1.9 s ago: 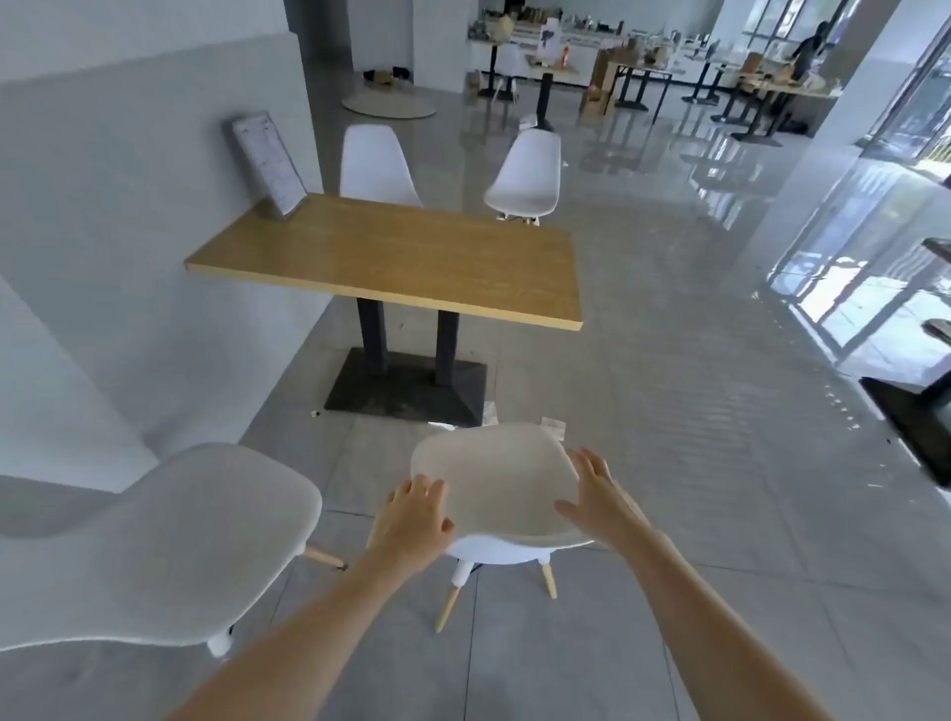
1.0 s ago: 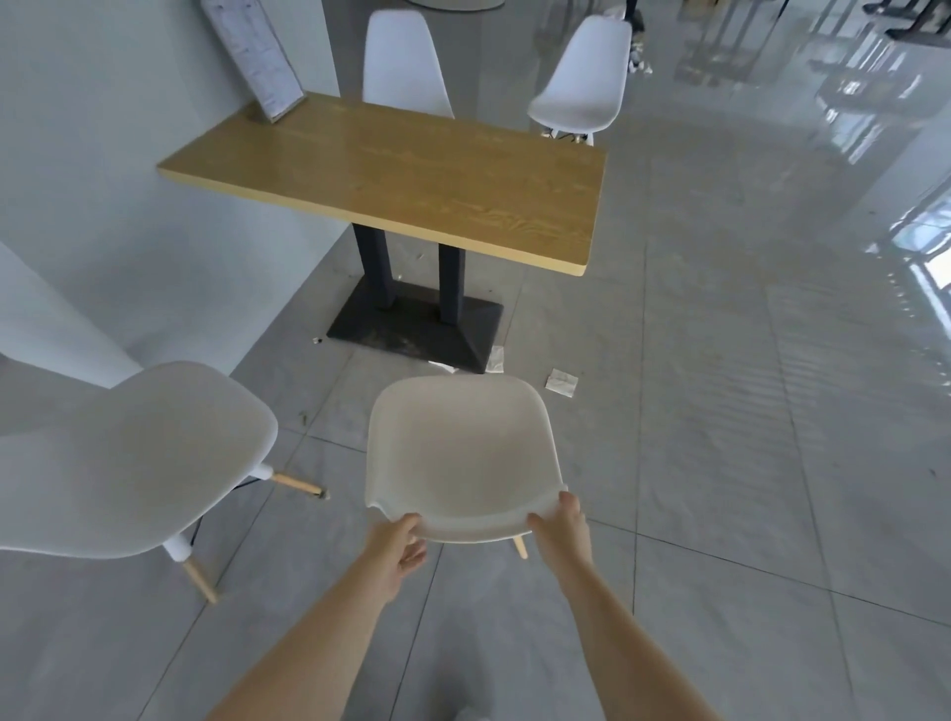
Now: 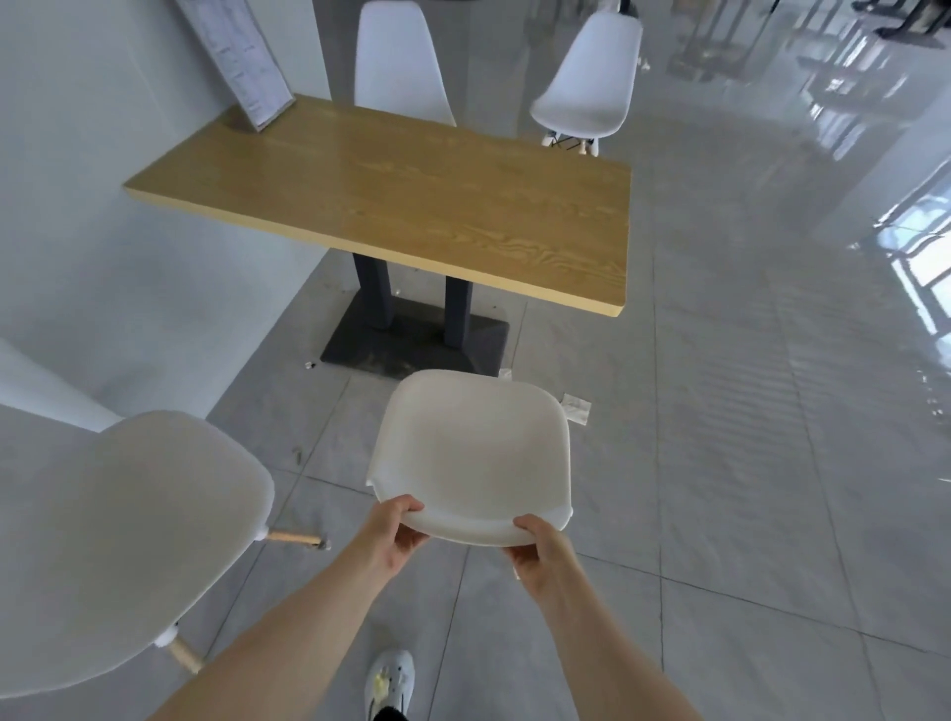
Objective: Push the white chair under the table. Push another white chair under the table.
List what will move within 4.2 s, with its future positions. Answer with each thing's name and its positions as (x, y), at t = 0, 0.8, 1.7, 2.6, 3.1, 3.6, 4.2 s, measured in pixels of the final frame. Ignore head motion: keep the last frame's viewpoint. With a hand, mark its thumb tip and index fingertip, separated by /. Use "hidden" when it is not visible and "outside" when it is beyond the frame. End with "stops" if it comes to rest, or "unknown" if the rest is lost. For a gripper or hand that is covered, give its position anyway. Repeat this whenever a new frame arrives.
white chair with wooden legs: (473, 458) (472, 393) stops
left hand: (424, 510)/(425, 491) (415, 391)/(418, 377) (298, 506)/(310, 504) outside outside outside outside
right hand: (511, 525)/(518, 505) (485, 411)/(492, 397) (408, 502)/(411, 499) outside outside outside outside

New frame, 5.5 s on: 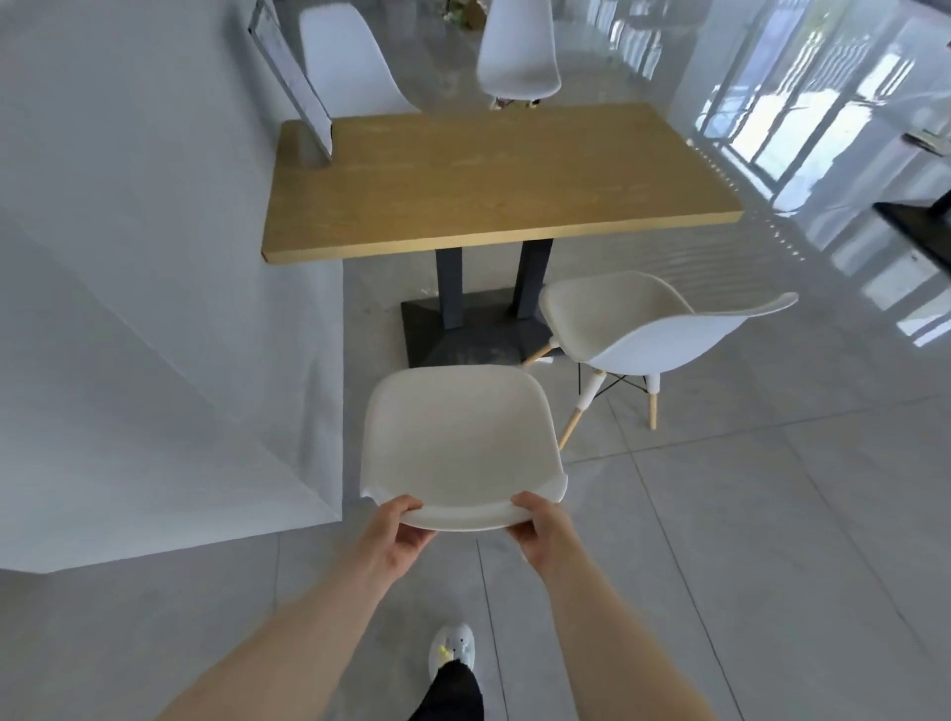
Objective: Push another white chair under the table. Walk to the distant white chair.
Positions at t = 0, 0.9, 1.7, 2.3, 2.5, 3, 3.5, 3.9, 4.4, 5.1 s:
white chair with wooden legs: (462, 449) (459, 373) (442, 359) stops
left hand: (427, 506)/(428, 494) (463, 366)/(457, 359) (466, 357)/(471, 361) (665, 351)/(673, 355) (769, 342)/(784, 344) (891, 303)/(908, 304) outside (946, 148)/outside (853, 81)/(863, 77) (791, 24)/(796, 20)
right hand: (509, 502)/(517, 484) (524, 351)/(527, 353) (540, 338)/(536, 338) (777, 390)/(768, 383) (888, 401)/(874, 392) outside outside outside (929, 76)/(919, 78) (838, 14)/(829, 17)

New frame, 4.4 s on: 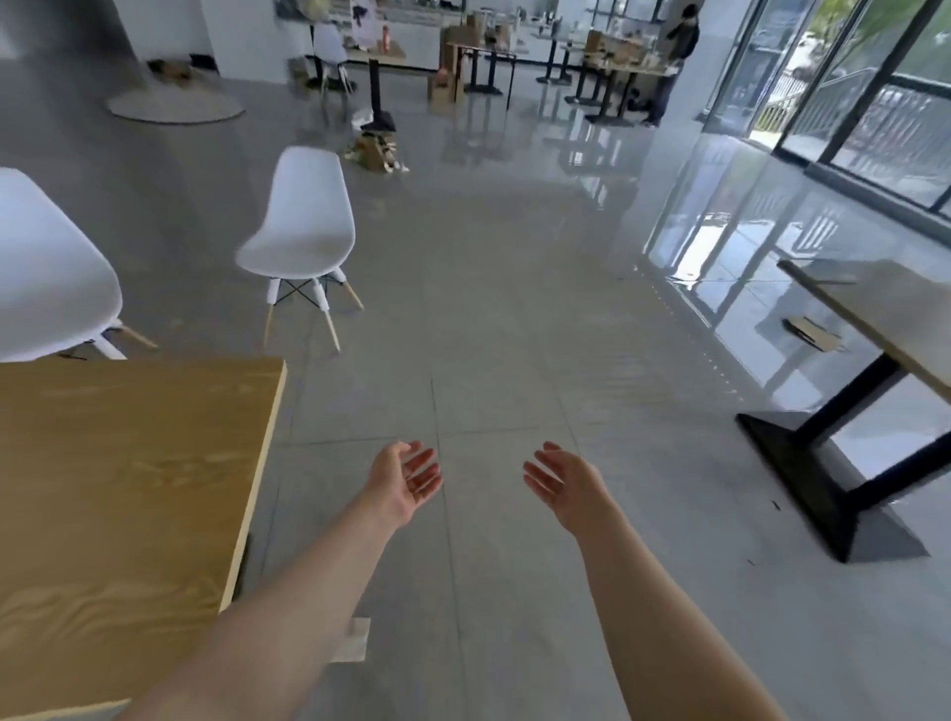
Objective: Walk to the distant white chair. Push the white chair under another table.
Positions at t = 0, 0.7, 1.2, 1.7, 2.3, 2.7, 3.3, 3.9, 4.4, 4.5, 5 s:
white chair with wooden legs: (300, 226) (300, 226) (300, 226) (300, 226) (300, 226) (300, 226) (300, 226) (300, 226) (303, 214) (302, 213) (285, 208)
left hand: (412, 451)/(424, 448) (454, 287)/(461, 282) (435, 215)/(441, 210) (427, 174)/(432, 172) (393, 145)/(396, 142) (376, 139)/(379, 137) (332, 140)/(332, 138) (332, 146)/(330, 144) (323, 152)/(325, 161) (320, 151)/(321, 160) (298, 149)/(302, 162)
right hand: (543, 455)/(538, 447) (533, 274)/(528, 275) (496, 204)/(492, 203) (470, 164)/(467, 163) (426, 131)/(423, 129) (401, 119)/(399, 118) (334, 109)/(331, 107) (295, 124)/(293, 122) (293, 146)/(290, 150) (289, 148)/(287, 154) (270, 154)/(266, 162)

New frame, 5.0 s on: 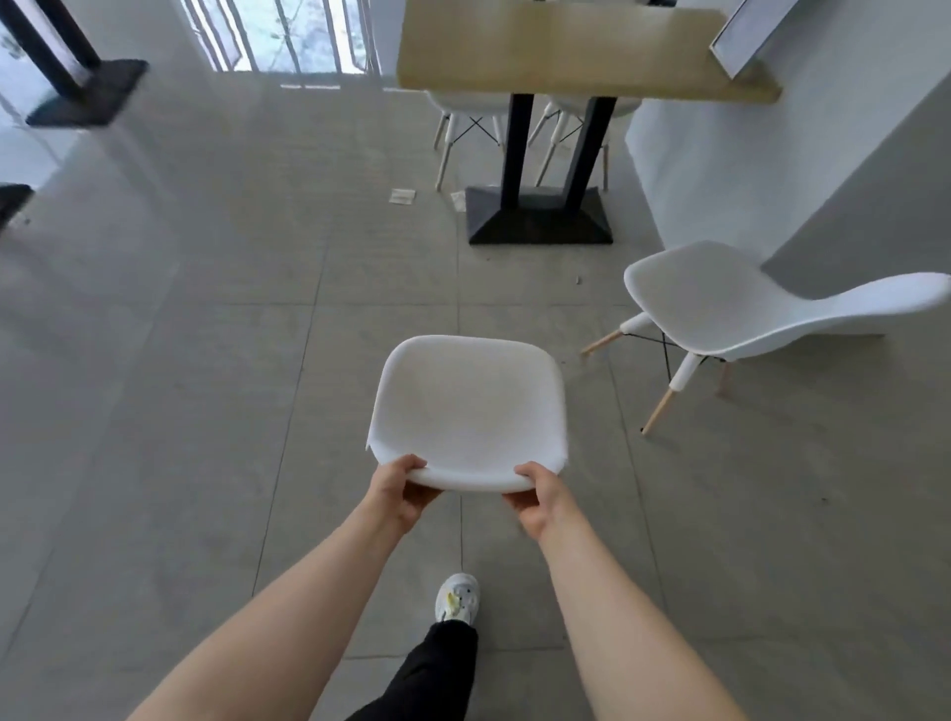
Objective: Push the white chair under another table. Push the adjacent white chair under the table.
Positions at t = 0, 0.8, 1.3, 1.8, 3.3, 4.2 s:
white chair with wooden legs: (470, 413) (505, 309) (506, 248) (496, 201) (497, 181) (497, 181)
left hand: (426, 469)/(419, 449) (515, 301)/(510, 291) (513, 218)/(507, 214) (495, 157)/(488, 158) (643, 214)/(652, 214) (862, 301)/(871, 302)
right hand: (511, 472)/(517, 453) (575, 296)/(573, 286) (566, 214)/(566, 209) (542, 157)/(545, 155) (721, 207)/(714, 211) outside

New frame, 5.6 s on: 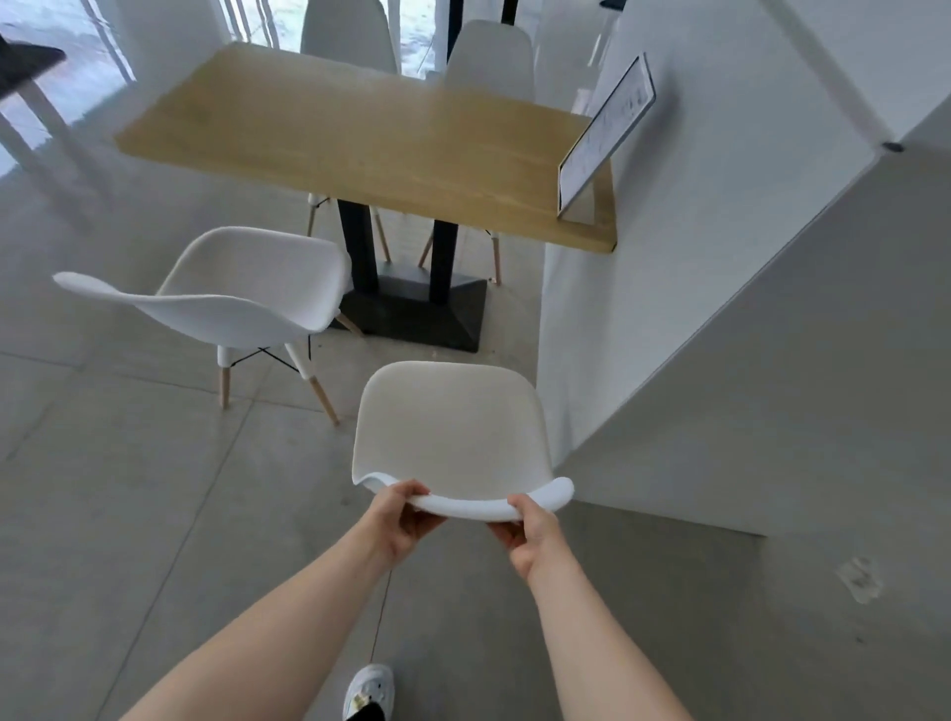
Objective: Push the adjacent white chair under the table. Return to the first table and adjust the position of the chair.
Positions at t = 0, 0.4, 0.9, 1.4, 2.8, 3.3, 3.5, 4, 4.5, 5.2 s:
white chair with wooden legs: (238, 294) (238, 294) (238, 294) (238, 294) (235, 287) (244, 297) (253, 297) (259, 298) (275, 278) (275, 278)
white chair with wooden legs: (453, 442) (457, 383) (462, 333) (464, 326) (469, 328) (455, 331) (455, 329) (455, 327) stops
left hand: (430, 498)/(428, 492) (424, 391)/(426, 385) (434, 313)/(436, 308) (433, 298)/(435, 296) (174, 269)/(173, 261) (197, 278)/(195, 269) (207, 277)/(203, 265) (214, 280)/(212, 271) (166, 277)/(181, 290) outside
right hand: (503, 503)/(509, 491) (487, 399)/(492, 396) (489, 318)/(493, 322) (486, 306)/(494, 313) (419, 299)/(421, 297) (396, 299)/(402, 299) (398, 294)/(405, 296) (398, 292)/(405, 295) (357, 297)/(351, 300) (72, 199)/(67, 202)

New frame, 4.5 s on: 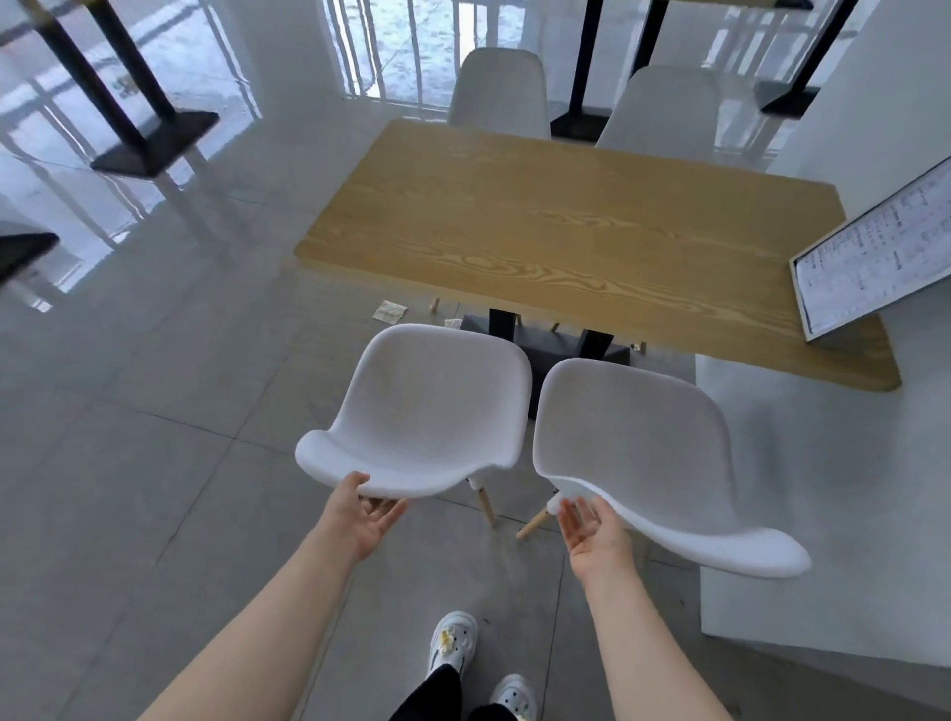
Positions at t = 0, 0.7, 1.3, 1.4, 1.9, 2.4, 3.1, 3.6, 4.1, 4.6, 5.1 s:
left hand: (375, 476)/(383, 479) (79, 403)/(90, 400) (5, 266)/(16, 260) (3, 247)/(13, 240) (94, 130)/(102, 125) (222, 39)/(229, 35) outside outside outside outside (637, 16)/(636, 17)
right hand: (590, 497)/(582, 500) (283, 389)/(277, 391) (200, 260)/(192, 259) (190, 238)/(181, 234) (212, 130)/(208, 126) (297, 61)/(294, 57) (388, 11)/(385, 8) outside outside (577, 3)/(580, 4) (592, 48)/(594, 48)

